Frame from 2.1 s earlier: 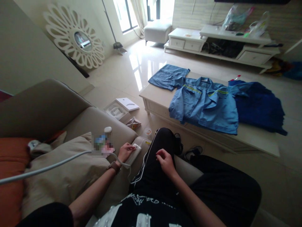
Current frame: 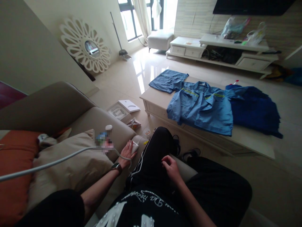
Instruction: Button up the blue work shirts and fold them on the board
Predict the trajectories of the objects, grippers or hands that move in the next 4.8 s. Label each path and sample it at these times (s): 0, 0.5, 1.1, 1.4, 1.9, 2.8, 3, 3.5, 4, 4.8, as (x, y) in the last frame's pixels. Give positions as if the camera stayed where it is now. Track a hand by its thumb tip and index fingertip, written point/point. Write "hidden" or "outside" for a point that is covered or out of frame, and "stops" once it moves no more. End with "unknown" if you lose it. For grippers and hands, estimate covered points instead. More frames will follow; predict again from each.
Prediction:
white power bank: (132, 150) (132, 150) (116, 164) (110, 176) (109, 169) (113, 176) (118, 171) hidden hidden hidden
left hand: (135, 152)/(133, 141) (135, 153)/(135, 147) (120, 167)/(118, 159) (113, 179)/(110, 169) (110, 162)/(117, 159) (117, 165)/(116, 163) unknown
right hand: (163, 161)/(163, 162) (162, 163)/(162, 163) (167, 166)/(167, 166) (169, 169)/(169, 169) (172, 173)/(172, 173) (169, 174)/(168, 176) (170, 175)/(168, 176) (176, 171)/(174, 170) (191, 155)/(189, 155) unknown

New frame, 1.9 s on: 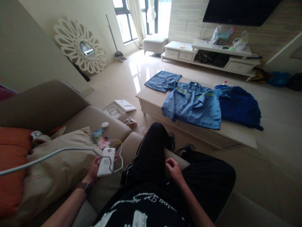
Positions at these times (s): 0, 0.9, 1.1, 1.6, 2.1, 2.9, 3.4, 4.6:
white power bank: (106, 161) (110, 169) (115, 164) hidden hidden hidden hidden hidden
left hand: (107, 156)/(113, 154) (114, 159)/(113, 158) unknown
right hand: (166, 164)/(166, 164) (164, 165)/(163, 167) (165, 165)/(163, 167) (171, 162)/(168, 162) (184, 147)/(182, 147) unknown

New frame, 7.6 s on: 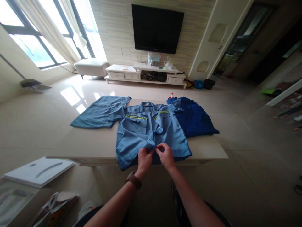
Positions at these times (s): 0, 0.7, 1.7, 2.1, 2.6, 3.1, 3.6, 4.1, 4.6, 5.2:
blue work shirt with yellow stripes: (151, 129) (149, 132) (153, 131) (154, 131) (155, 132) (156, 133) (155, 132) (155, 132) (154, 133) (152, 135)
left hand: (155, 149)/(155, 151) (155, 150)/(155, 153) (153, 147)/(153, 151) (155, 149)/(153, 151) (152, 148)/(148, 148) (153, 147)/(150, 149) (156, 149)/(152, 148) (158, 152)/(153, 147) (154, 164)/(149, 171) (146, 157)/(144, 155)
right hand: (156, 148)/(157, 148) (158, 148)/(158, 149) (157, 151)/(156, 150) (156, 152)/(155, 152) (156, 151)/(154, 152) (156, 151)/(155, 150) (156, 149)/(157, 151) (157, 148)/(158, 150) (155, 157)/(151, 151) (153, 161)/(152, 163)

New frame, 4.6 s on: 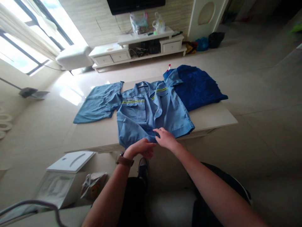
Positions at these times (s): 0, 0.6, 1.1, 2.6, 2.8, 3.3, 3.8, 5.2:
left hand: (156, 143)/(153, 149) (148, 138)/(146, 136) (148, 138)/(150, 137) (152, 131)/(153, 131) (152, 131)/(154, 130) (157, 130)/(155, 130) (155, 129)/(153, 128) (149, 135)/(151, 138)
right hand: (156, 136)/(153, 131) (156, 140)/(155, 142) (154, 139)/(155, 133) (158, 130)/(158, 125) (159, 130)/(158, 126) (159, 131)/(157, 126) (159, 130)/(157, 126) (161, 131)/(162, 128)

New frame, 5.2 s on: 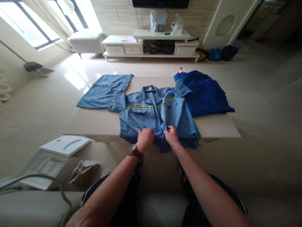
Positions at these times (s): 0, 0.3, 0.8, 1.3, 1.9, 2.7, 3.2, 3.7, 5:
blue work shirt with yellow stripes: (156, 116) (156, 117) (156, 117) (155, 119) (155, 119) (155, 119) (156, 119) (157, 123) (156, 123)
left hand: (153, 133)/(154, 136) (153, 135)/(155, 133) (154, 127)/(155, 127) (156, 128)/(157, 128) (157, 129)/(159, 129) (159, 127)/(158, 126) (161, 134)/(161, 130) (162, 142)/(160, 133) (159, 140)/(160, 139)

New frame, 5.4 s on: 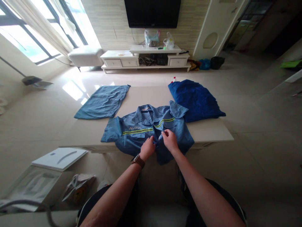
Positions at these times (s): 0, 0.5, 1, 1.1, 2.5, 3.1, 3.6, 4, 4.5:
blue work shirt with yellow stripes: (152, 131) (152, 131) (152, 132) (153, 132) (152, 133) (153, 135) stops
left hand: (155, 145)/(155, 141) (153, 136)/(154, 136) (154, 136)/(156, 137) (154, 137)/(156, 137) (157, 141)/(156, 137) (156, 142)/(155, 138) (151, 139)/(152, 139) (152, 139)/(153, 140) (153, 135)/(154, 133)
right hand: (162, 132)/(162, 134) (161, 132)/(161, 134) (158, 135)/(158, 136) (158, 136)/(157, 136) (159, 134)/(161, 134) (162, 139)/(161, 138) (162, 138)/(162, 139) (155, 137)/(158, 142) (158, 134)/(158, 133)

